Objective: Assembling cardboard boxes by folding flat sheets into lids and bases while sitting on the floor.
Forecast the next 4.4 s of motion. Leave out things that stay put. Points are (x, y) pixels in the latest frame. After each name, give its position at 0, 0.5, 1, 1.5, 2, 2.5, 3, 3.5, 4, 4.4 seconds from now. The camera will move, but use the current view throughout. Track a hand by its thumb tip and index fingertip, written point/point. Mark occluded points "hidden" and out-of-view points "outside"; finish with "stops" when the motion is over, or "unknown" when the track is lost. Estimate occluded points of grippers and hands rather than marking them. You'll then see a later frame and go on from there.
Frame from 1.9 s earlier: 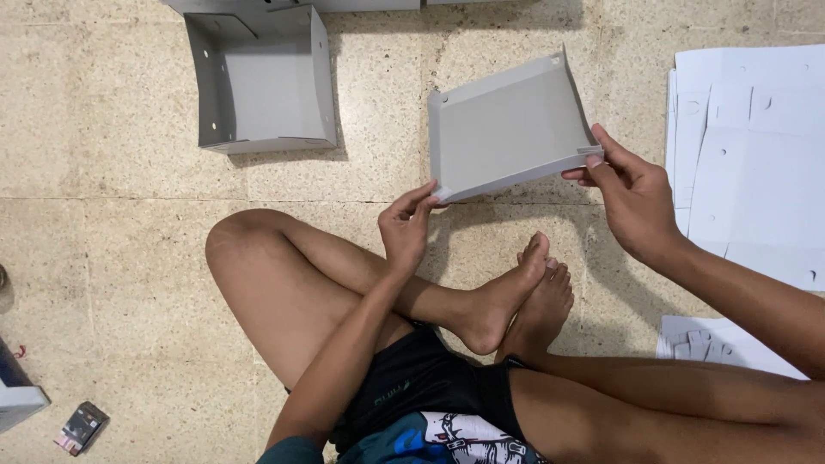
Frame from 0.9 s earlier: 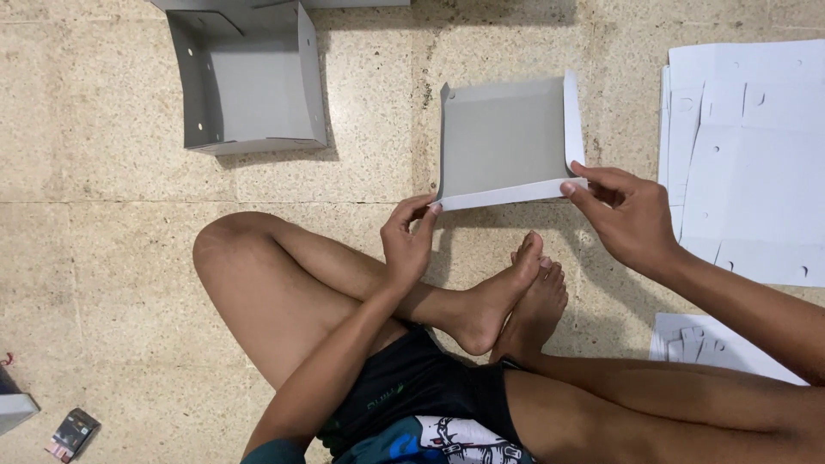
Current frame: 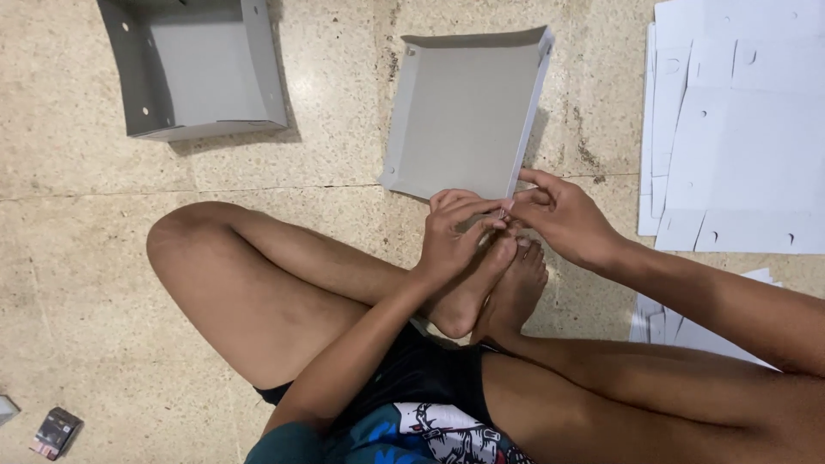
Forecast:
shallow gray and white cardboard lid: (467, 116) (451, 106) (456, 109) (454, 109) (451, 110) (449, 109) (447, 109) (449, 115) (467, 135) (468, 144)
left hand: (504, 219)/(504, 202) (495, 203)/(498, 189) (498, 208)/(499, 191) (493, 204)/(499, 192) (494, 205)/(499, 196) (495, 205)/(501, 197) (493, 202)/(497, 196) (504, 208)/(503, 191) (510, 219)/(512, 199) (511, 227)/(516, 214)
right hand: (506, 210)/(516, 175) (510, 197)/(519, 177) (517, 192)/(511, 192) (512, 200)/(508, 196) (508, 206)/(512, 204) (502, 208)/(510, 206) (507, 211)/(505, 202) (516, 217)/(516, 208) (524, 232)/(534, 170) (516, 240)/(520, 194)

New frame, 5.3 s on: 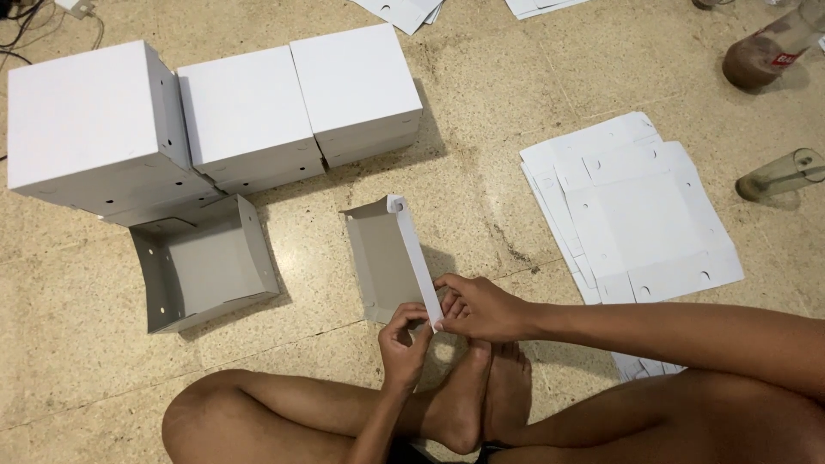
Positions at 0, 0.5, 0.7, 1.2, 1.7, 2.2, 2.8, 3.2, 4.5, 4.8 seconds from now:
shallow gray and white cardboard lid: (391, 262) (395, 251) (401, 251) (418, 238) (407, 231) (403, 222) (392, 221) (378, 230) (371, 283) (355, 268)
left hand: (435, 328)/(434, 322) (441, 321)/(442, 316) (441, 323)/(441, 316) (394, 310)/(403, 304) (357, 304)/(354, 279) (374, 299)/(363, 274) (374, 299)/(363, 272) (407, 289)/(405, 267) (404, 287)/(407, 285) (394, 284)/(398, 283)
right hand: (442, 330)/(431, 294) (449, 316)/(436, 285) (445, 293)/(439, 251) (452, 209)/(462, 175) (447, 225)/(447, 201) (448, 235)/(443, 216) (428, 234)/(421, 222) (424, 273)/(402, 256) (416, 280)/(412, 272) (407, 279)/(404, 274)

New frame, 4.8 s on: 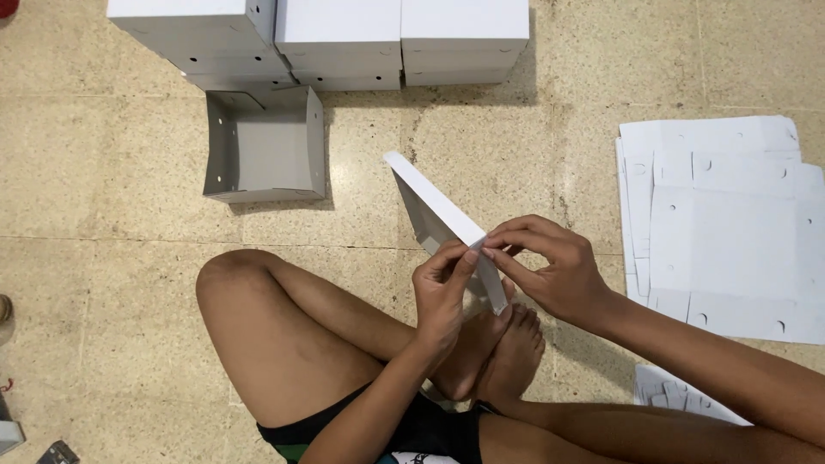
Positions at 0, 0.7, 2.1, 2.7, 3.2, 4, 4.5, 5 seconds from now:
shallow gray and white cardboard lid: (445, 226) (439, 230) (408, 241) (413, 241) (411, 245) (418, 241) (422, 239) (425, 238)
left hand: (478, 251)/(482, 252) (481, 258)/(483, 259) (459, 257)/(460, 253) (463, 258)/(462, 256) (472, 264)/(465, 257) (467, 267)/(460, 253) (473, 273)/(463, 256) (474, 275)/(471, 266)
right hand: (493, 250)/(492, 244) (488, 263)/(490, 245) (475, 257)/(468, 252) (479, 259)/(474, 256) (479, 259)/(478, 256) (483, 274)/(475, 272) (488, 281)/(477, 278) (488, 275)/(476, 252)

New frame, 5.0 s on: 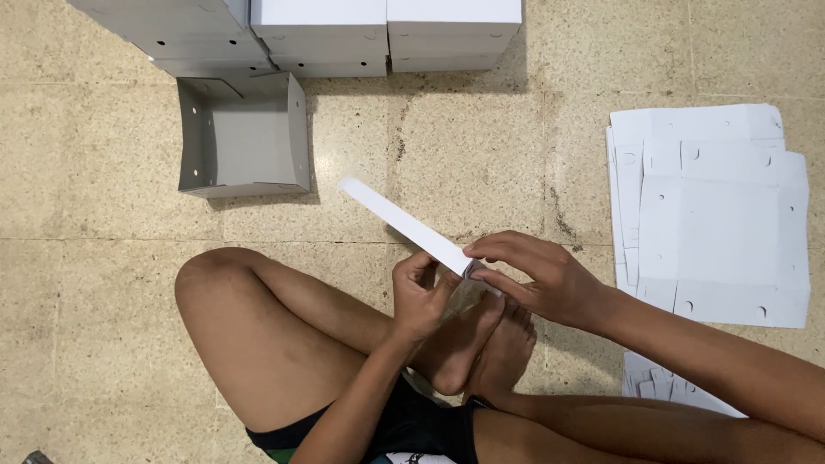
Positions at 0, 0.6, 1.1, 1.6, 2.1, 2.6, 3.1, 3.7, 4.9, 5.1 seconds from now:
shallow gray and white cardboard lid: (415, 236) (426, 222) (403, 207) (414, 192) (435, 179) (434, 183) (435, 180) (409, 169) (440, 191) (444, 190)
left hand: (468, 271)/(465, 262) (467, 273)/(458, 246) (460, 257)/(463, 259) (420, 251)/(428, 230) (399, 249)/(398, 244) (399, 245)/(397, 246) (393, 233)/(397, 235) (411, 250)/(415, 228) (489, 249)/(480, 245) (485, 250)/(483, 245)
right hand: (482, 273)/(469, 250) (482, 281)/(471, 258) (506, 307)/(492, 277) (585, 292)/(578, 269) (486, 239)/(486, 218) (484, 238)/(485, 231) (481, 235)/(484, 235) (469, 230)/(467, 215) (494, 217)/(507, 206) (496, 216)/(508, 205)

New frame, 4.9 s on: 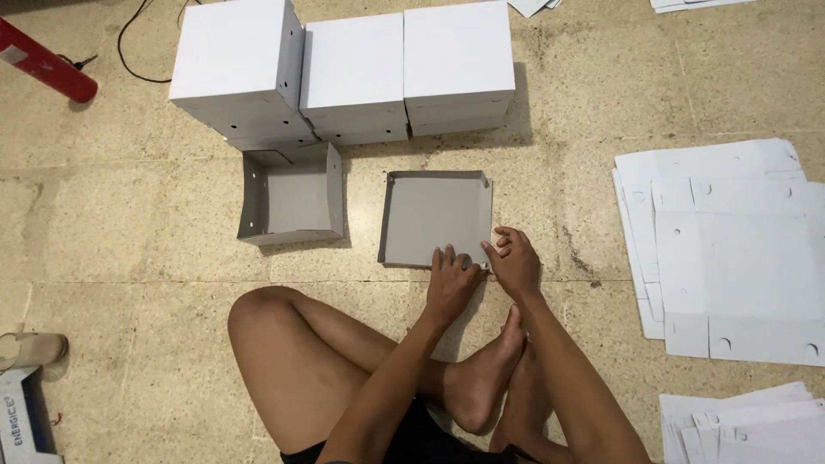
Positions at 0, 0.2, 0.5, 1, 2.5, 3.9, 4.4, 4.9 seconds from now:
shallow gray and white cardboard lid: (436, 220) (439, 219) (439, 217) (442, 212) (438, 195) stops
left hand: (482, 274)/(474, 271) (479, 275)/(476, 271) (485, 278)/(480, 276) (471, 278)/(466, 275) (394, 239)/(393, 240) (405, 245)/(393, 233) (402, 244)/(396, 232) (400, 246)/(402, 238)
right hand: (485, 244)/(498, 234) (487, 243)/(499, 234) (486, 248)/(489, 240) (481, 259)/(482, 240) (492, 233)/(495, 235) (479, 233)/(484, 219) (479, 234)/(485, 219) (480, 236)/(480, 225)

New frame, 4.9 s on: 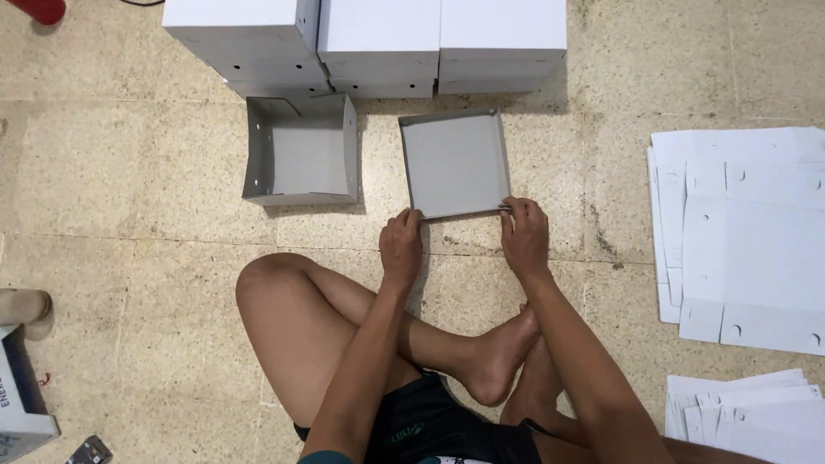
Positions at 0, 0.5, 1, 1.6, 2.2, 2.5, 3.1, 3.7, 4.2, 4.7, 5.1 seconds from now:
shallow gray and white cardboard lid: (455, 164) (452, 160) (451, 160) (449, 162) (478, 160) (474, 163) (483, 155) (465, 157) (459, 158) (454, 160) (444, 165)
left hand: (417, 223)/(419, 214) (414, 217)/(414, 214) (416, 218)/(415, 216) (410, 220)/(410, 213) (478, 228)/(476, 224) (508, 255)/(504, 238) (504, 232)/(504, 217) (499, 223)/(499, 210) stops
right hand: (503, 212)/(503, 201) (506, 208)/(514, 190) (505, 209)/(510, 194) (502, 206)/(498, 202) (500, 193)/(506, 189) (510, 245)/(510, 210) (525, 219)/(525, 211) (507, 216)/(508, 212) (506, 217)/(511, 212) (505, 217)/(513, 214) (500, 216)/(505, 213)

